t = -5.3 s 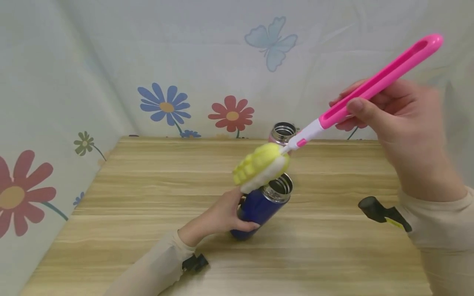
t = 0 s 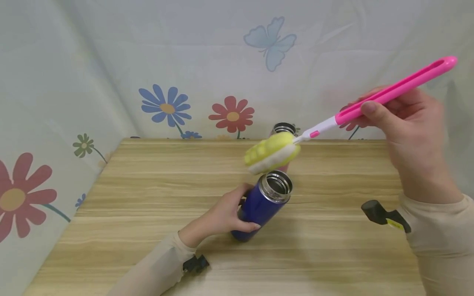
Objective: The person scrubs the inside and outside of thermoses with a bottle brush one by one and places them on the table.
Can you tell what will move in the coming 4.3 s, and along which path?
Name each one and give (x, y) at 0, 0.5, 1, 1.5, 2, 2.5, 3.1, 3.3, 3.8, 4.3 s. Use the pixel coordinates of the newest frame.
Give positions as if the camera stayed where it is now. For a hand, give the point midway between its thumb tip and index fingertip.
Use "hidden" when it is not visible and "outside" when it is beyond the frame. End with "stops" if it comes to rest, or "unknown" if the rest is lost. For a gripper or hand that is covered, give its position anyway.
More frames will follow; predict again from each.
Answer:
blue thermos: (261, 208) (261, 208) (257, 203) (254, 199) (253, 200) (254, 200) (255, 200) (255, 200) (252, 197) hidden
sponge bottle brush with pink handle: (344, 117) (365, 119) (382, 121) (378, 133) (354, 147) (334, 156) (322, 157) (318, 158) (309, 162) (307, 170)
left hand: (253, 206) (253, 206) (251, 201) (248, 193) (246, 189) (244, 188) (246, 186) (246, 185) (241, 182) unknown
right hand: (354, 103) (376, 103) (404, 109) (405, 122) (382, 141) (362, 155) (346, 160) (342, 161) (332, 164) (332, 169)

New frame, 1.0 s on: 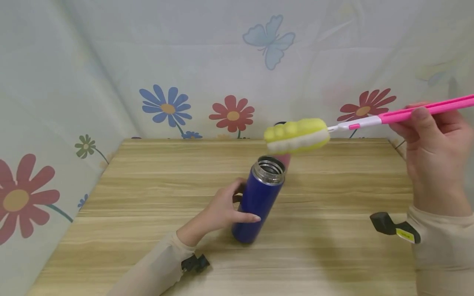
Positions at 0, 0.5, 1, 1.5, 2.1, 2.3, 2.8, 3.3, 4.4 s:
blue thermos: (258, 201) (255, 198) (254, 198) (255, 199) (256, 199) (256, 199) (252, 196) hidden (250, 191)
sponge bottle brush with pink handle: (381, 119) (377, 130) (354, 145) (334, 154) (322, 155) (318, 156) (309, 160) (307, 169) (310, 193)
left hand: (252, 200) (249, 192) (246, 188) (245, 187) (247, 185) (246, 184) (241, 181) unknown
right hand: (403, 106) (404, 120) (382, 138) (362, 153) (346, 158) (342, 159) (333, 162) (333, 167) (333, 178)

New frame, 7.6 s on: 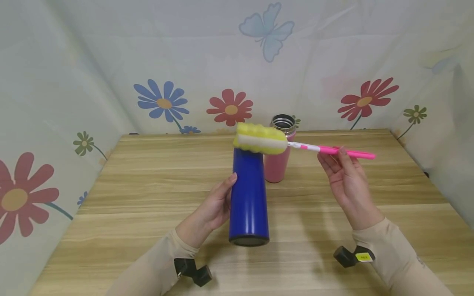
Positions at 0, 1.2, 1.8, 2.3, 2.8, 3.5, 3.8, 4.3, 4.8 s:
blue thermos: (249, 191) (244, 184) (241, 178) stops
sponge bottle brush with pink handle: (307, 147) (305, 179) (311, 193) (325, 196) (318, 195) (311, 206) (311, 208) (323, 205) (339, 197)
left hand: (237, 176) (231, 170) (230, 167) (228, 165) (227, 165) (228, 166) stops
right hand: (331, 148) (329, 171) (331, 179) (343, 177) (344, 173) (337, 183) (334, 186) (345, 183) (363, 174)

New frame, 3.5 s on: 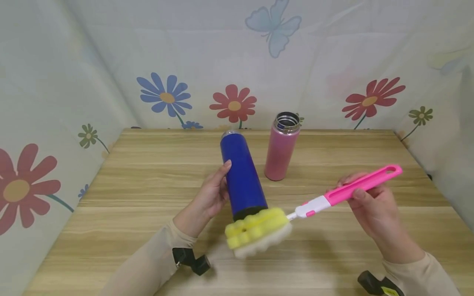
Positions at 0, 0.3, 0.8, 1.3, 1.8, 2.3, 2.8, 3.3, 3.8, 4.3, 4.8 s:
blue thermos: (242, 174) (243, 174) (243, 175) (243, 176) (244, 177) (244, 177) (243, 177) (239, 173) (237, 169) (236, 165) (238, 162)
sponge bottle brush with pink handle: (315, 206) (314, 208) (326, 205) (343, 197) (342, 193) (332, 193) (331, 188) (344, 183) (358, 178) (370, 171) (356, 160)
right hand: (342, 183) (339, 186) (349, 183) (369, 174) (370, 169) (361, 168) (361, 165) unknown

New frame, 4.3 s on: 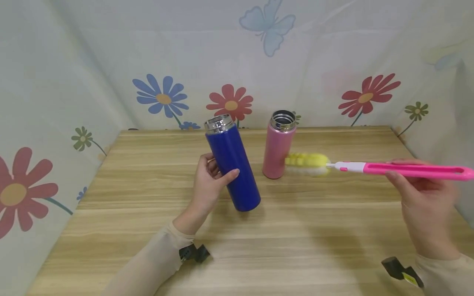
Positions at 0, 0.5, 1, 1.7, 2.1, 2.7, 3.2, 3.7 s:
blue thermos: (233, 164) (235, 161) (235, 158) (238, 155) stops
sponge bottle brush with pink handle: (365, 168) (352, 157) (334, 163) (325, 174) (319, 178) (310, 189) (307, 195) (306, 197)
left hand: (224, 161) (228, 158) (230, 156) (233, 154) stops
right hand: (382, 163) (366, 157) (339, 165) (326, 182) (317, 192) (310, 202) (304, 213) (303, 216)

